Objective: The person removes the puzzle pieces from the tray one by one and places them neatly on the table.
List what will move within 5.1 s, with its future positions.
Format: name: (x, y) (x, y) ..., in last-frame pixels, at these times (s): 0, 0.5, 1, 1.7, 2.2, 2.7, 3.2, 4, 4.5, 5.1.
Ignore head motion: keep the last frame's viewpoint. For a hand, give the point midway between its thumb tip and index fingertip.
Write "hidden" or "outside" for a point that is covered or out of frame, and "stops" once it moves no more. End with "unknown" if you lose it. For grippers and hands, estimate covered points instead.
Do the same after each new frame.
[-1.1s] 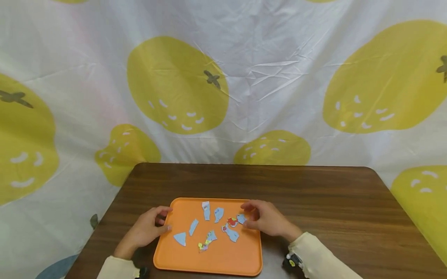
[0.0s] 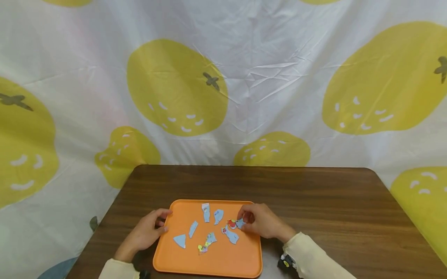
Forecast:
small light blue puzzle piece: (240, 224) (245, 216) (255, 200) (264, 182) (270, 175) stops
right hand: (242, 219) (248, 210) (257, 197) (266, 181) (271, 172) (275, 171) (274, 171) (271, 169) (263, 174) (251, 191)

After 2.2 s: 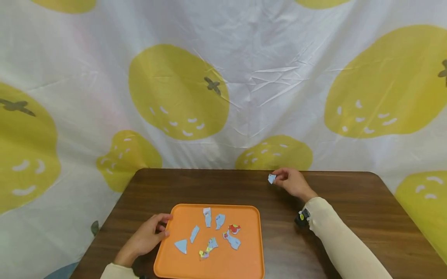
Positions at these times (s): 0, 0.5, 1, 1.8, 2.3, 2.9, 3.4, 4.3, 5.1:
right hand: (273, 176) (277, 175) (276, 175) (273, 173) (265, 178) (253, 196) (241, 216) (232, 234) (233, 233)

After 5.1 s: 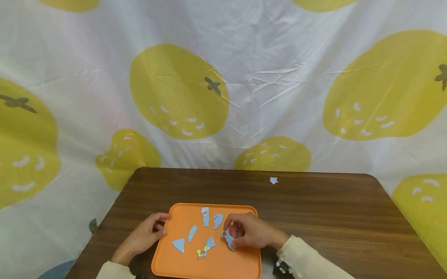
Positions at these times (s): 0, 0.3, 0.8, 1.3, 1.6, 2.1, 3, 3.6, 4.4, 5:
light blue puzzle piece with red tip: (229, 239) (231, 232) (248, 215) (261, 199) (269, 193) (278, 186) (284, 179) stops
right hand: (231, 233) (233, 224) (249, 207) (262, 193) (269, 187) (278, 180) (284, 173) (284, 174) (283, 175) (271, 181)

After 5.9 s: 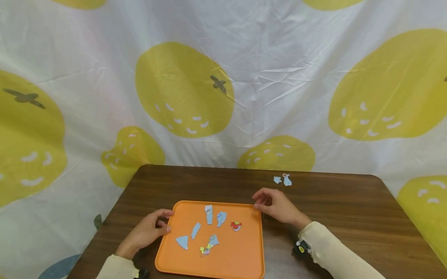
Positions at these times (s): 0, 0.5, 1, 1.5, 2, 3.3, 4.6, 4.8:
red and yellow puzzle piece: (236, 226) (236, 226) (236, 226) (236, 226) (236, 226) (242, 217) (278, 188) (282, 186)
right hand: (254, 199) (244, 210) (237, 219) (236, 220) (237, 222) (244, 210) (277, 185) (281, 182)

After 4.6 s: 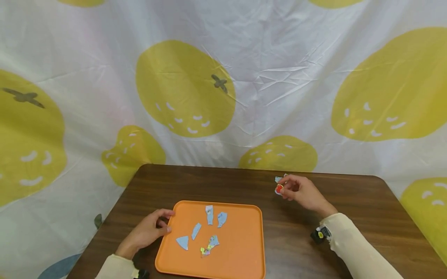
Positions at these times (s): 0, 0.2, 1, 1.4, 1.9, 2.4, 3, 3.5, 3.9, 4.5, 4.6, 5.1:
red and yellow puzzle piece: (279, 189) (283, 186) (299, 181) (299, 182) (299, 183) hidden hidden (299, 183) stops
right hand: (278, 185) (282, 183) (297, 177) (296, 177) (296, 175) (291, 177) (278, 181) (265, 186) (256, 190) (237, 199) (234, 203) (227, 211)

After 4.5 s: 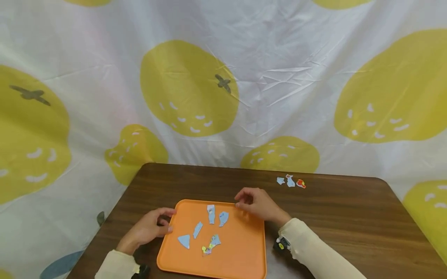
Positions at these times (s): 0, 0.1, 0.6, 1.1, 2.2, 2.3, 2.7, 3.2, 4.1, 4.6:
tapered light blue puzzle piece: (223, 218) (223, 218) (223, 218) (225, 221) (231, 221) (232, 220) (239, 214) (246, 213) (269, 198) (291, 185)
right hand: (238, 199) (236, 203) (228, 211) (227, 215) (232, 212) (233, 212) (238, 206) (247, 205) (270, 190) (292, 179)

